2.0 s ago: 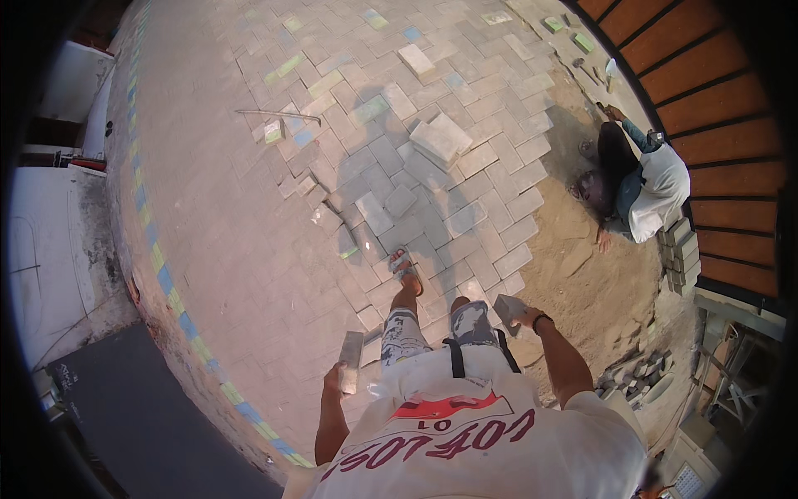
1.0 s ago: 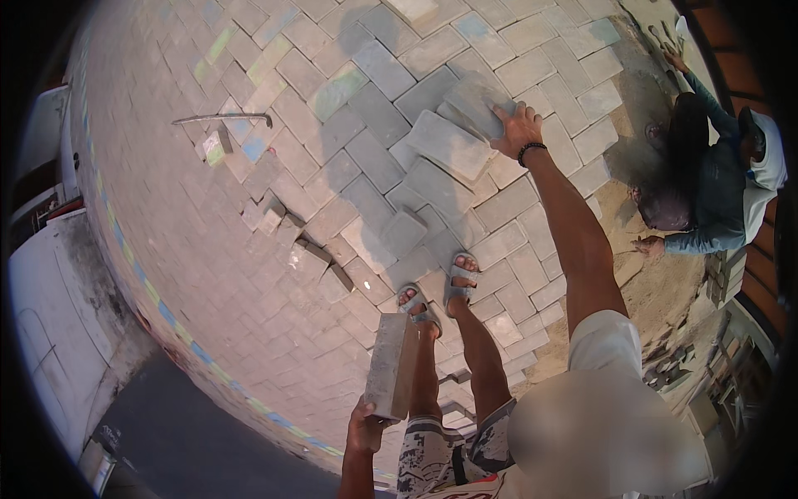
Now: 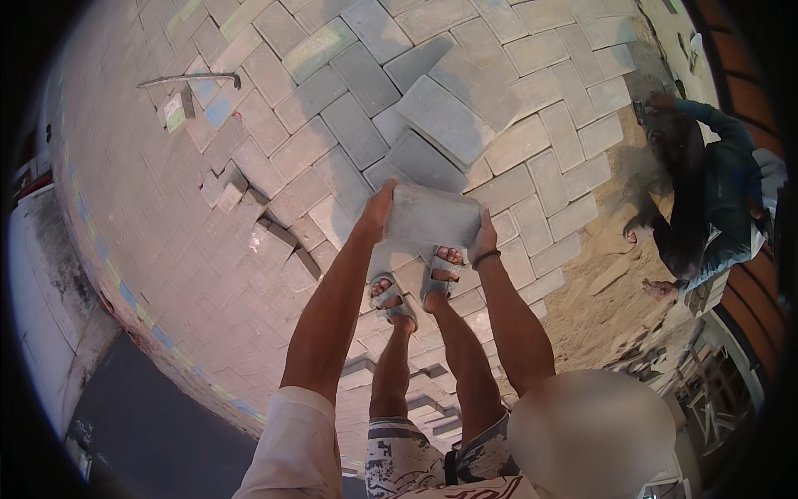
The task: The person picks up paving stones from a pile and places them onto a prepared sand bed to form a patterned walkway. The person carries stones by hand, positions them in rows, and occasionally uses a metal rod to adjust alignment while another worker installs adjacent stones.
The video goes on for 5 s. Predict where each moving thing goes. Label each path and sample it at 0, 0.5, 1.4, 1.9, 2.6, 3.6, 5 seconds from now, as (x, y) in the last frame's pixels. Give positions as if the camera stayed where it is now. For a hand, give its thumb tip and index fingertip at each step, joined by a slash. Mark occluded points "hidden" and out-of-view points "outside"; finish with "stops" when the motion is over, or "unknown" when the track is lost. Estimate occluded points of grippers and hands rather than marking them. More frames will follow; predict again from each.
gray rectangular paving stone: (431, 218) (435, 165) (435, 165) (435, 165) (435, 165) (435, 165) hidden
left hand: (396, 179)/(401, 193) (395, 263)/(385, 247) (299, 312)/(293, 279) (491, 398)/(489, 374) (548, 415)/(545, 408) (539, 443)/(538, 437) (564, 447)/(563, 441)
right hand: (485, 203)/(467, 202) (480, 257)/(491, 245) (410, 460)/(410, 452) (388, 464)/(386, 456) (400, 474)/(396, 466) (477, 493)/(474, 489) (575, 459)/(580, 454)

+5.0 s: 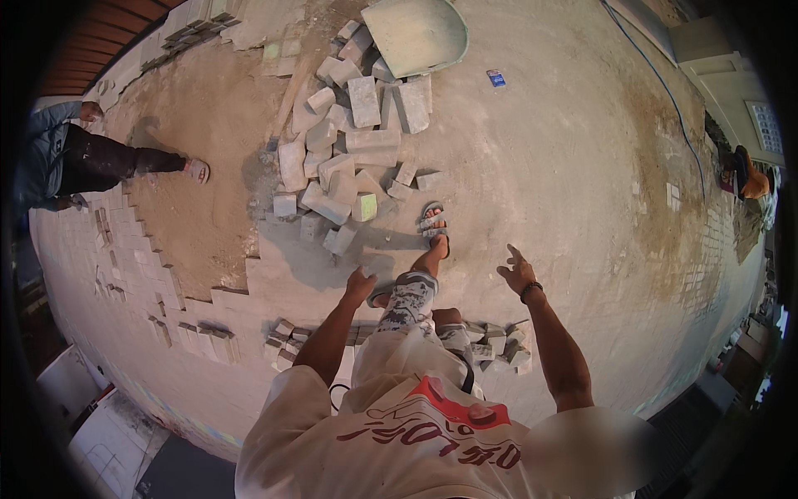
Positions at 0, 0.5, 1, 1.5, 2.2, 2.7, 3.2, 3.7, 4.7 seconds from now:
broken gray paving stone: (430, 181) (430, 181) (460, 183) (570, 241) (591, 205) (509, 200) (477, 333) (483, 366) (483, 363)
small gray paving stone piece: (407, 173) (407, 173) (403, 177) (406, 175) (443, 279) (507, 360) (543, 347) (528, 343) (507, 352)
gray paving stone fragment: (399, 191) hidden hidden hidden hidden (522, 368) (558, 344) (546, 336) (528, 350)
left hand: (376, 275)/(364, 266) (408, 190)/(384, 180) (411, 189)/(387, 182) (411, 190)/(391, 182) (459, 288)/(436, 293) (523, 358)/(509, 372) (555, 347)/(551, 358) (541, 346)/(538, 350) (530, 350)/(520, 359)
right hand: (499, 271)/(511, 246) (453, 198)/(441, 174) (474, 190)/(466, 172) (578, 250)/(577, 228) (601, 212)/(594, 188) (520, 202)/(502, 183) (484, 333)/(467, 322) (498, 360)/(491, 351) (501, 360)/(495, 351)

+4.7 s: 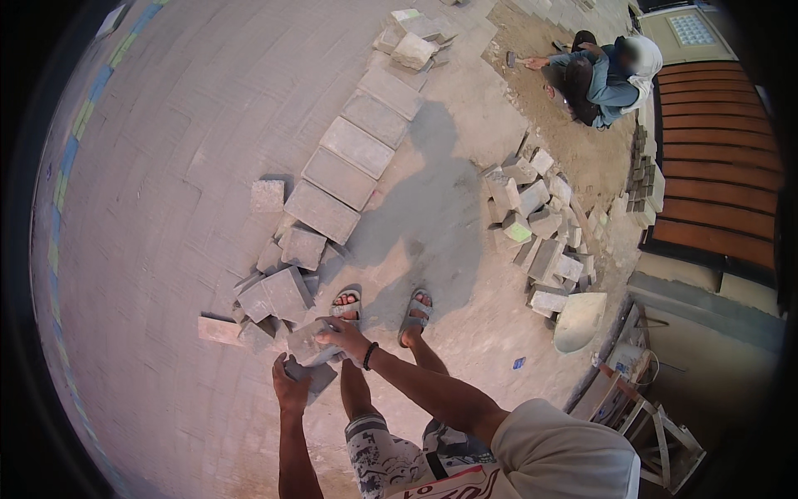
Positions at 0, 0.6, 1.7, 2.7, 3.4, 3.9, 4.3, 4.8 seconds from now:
small gray paving stone piece: (312, 341) (404, 332) (379, 278) hidden hidden hidden hidden hidden
gray paving stone fragment: (313, 377) (267, 343) (223, 255) hidden hidden hidden hidden hidden
chipped gray paving stone chunk: hidden hidden hidden (514, 179) (512, 176) (465, 230) (334, 244) (224, 246)
green-painted paving stone piece: (516, 228) (516, 228) (516, 228) (516, 228) (502, 211) (514, 237) (490, 215) (264, 222)
left hand: (309, 379)/(284, 356) (263, 345)/(244, 329) (222, 250)/(209, 248) (436, 287)/(432, 265) (500, 197)/(504, 193) (456, 246)/(428, 244) (335, 259)/(311, 270) (235, 259)/(212, 269)
right hand: (320, 337)/(319, 323) (407, 328)/(409, 310) (386, 302)/(388, 287) (500, 397)/(505, 389) (505, 232)/(503, 222) (519, 246)/(517, 226) (491, 212)/(493, 187) (279, 225)/(283, 216)

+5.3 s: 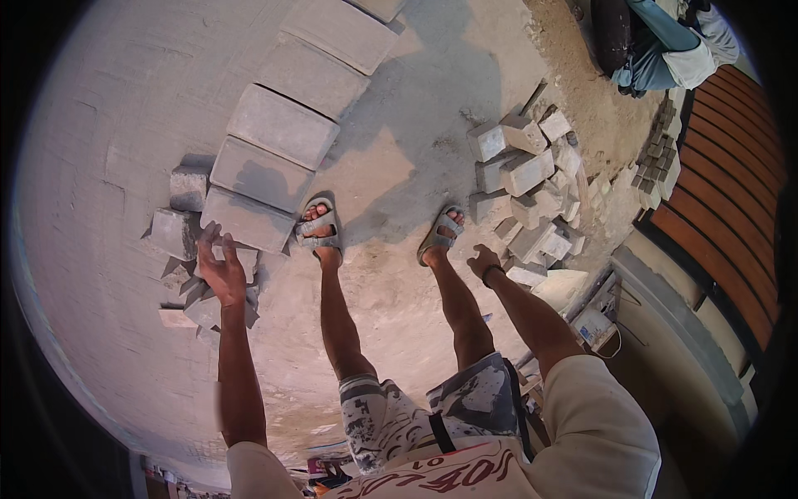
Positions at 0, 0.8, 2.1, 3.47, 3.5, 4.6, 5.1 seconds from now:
small gray paving stone chunk: (489, 141) (490, 135) (157, 306) hidden hidden hidden hidden
gray half paving stone: (521, 133) (513, 125) (159, 266) hidden hidden hidden hidden
left hand: (229, 235)/(213, 225) (476, 147)/(487, 120) (152, 311)/(149, 310) (376, 317)/(362, 307) (373, 311)/(359, 302) outside outside
right hand: (467, 262)/(476, 247) (512, 136)/(523, 120) (197, 307)/(180, 294) (544, 296)/(538, 283) (549, 287)/(543, 274) (563, 303)/(560, 284) (461, 338)/(455, 331)

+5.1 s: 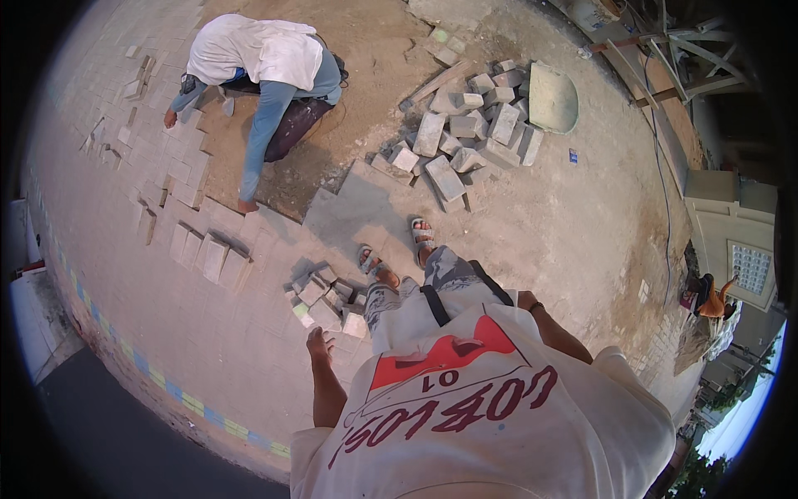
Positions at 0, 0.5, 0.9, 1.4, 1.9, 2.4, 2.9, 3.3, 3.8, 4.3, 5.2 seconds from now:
gray rectangular paving stone: (500, 155) (500, 155) (500, 155) (498, 157) (508, 155) (479, 198) (424, 340) (418, 386) (439, 380) (351, 409) (229, 428)
gray rectangular paving stone: (530, 146) (530, 146) (530, 146) (526, 145) (532, 156) (554, 208) hidden hidden hidden (311, 245) (214, 340)
left hand: (318, 328)/(319, 326) (376, 232)/(369, 227) (481, 193)/(472, 181) (476, 151)/(482, 141) (505, 168)/(499, 156) (485, 213)/(464, 216) (434, 341)/(414, 346) (420, 393)/(417, 399) (440, 392)/(449, 396) (382, 396)/(387, 399) (225, 438)/(232, 438)
right hand: (514, 308)/(513, 304) (553, 306)/(553, 304) (548, 207)/(548, 200) (520, 136)/(527, 130) (536, 169)/(534, 156) (560, 218)/(561, 205) (577, 239)/(581, 224) (510, 213)/(505, 190) (426, 206)/(420, 176) (330, 238)/(319, 207) (229, 345)/(232, 314)

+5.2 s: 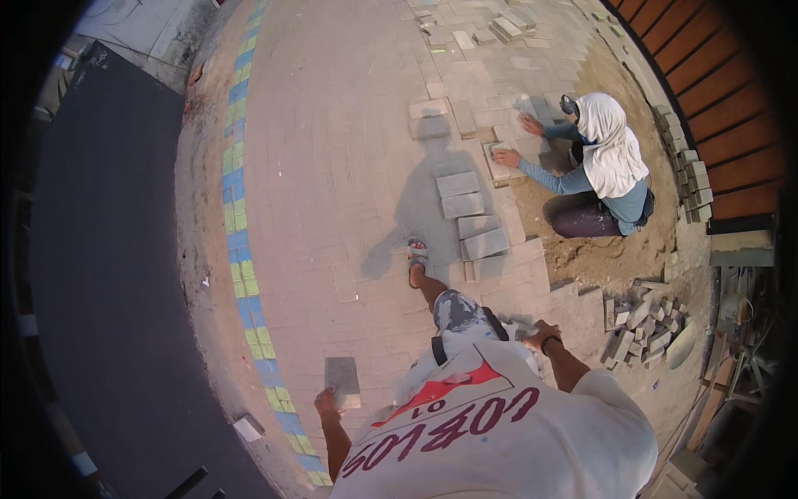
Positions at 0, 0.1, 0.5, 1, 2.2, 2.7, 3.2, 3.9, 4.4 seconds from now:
gray rectangular paving stone: (342, 380) (329, 368) (298, 309) (259, 183) (414, 25) (491, 63) (481, 73) hidden hidden
gray rectangular paving stone: (524, 332) (514, 319) (474, 258) (412, 198) (403, 55) (403, 46) (422, 60) (488, 62) (482, 61)
left hand: (333, 389)/(331, 391) (315, 362)/(311, 364) (287, 308)/(284, 312) (251, 177)/(244, 180) (415, 23)/(409, 25) (486, 52)/(481, 56) (446, 68)/(447, 73) (320, 36)/(316, 40) (349, 30)/(346, 36)
right hand: (523, 345)/(540, 325) (508, 331)/(527, 315) (475, 265)/(499, 253) (402, 196)/(431, 199) (390, 57)/(411, 70) (382, 44)/(399, 56) (413, 61)/(422, 75) (467, 58)/(481, 66) (384, 82)/(382, 89)

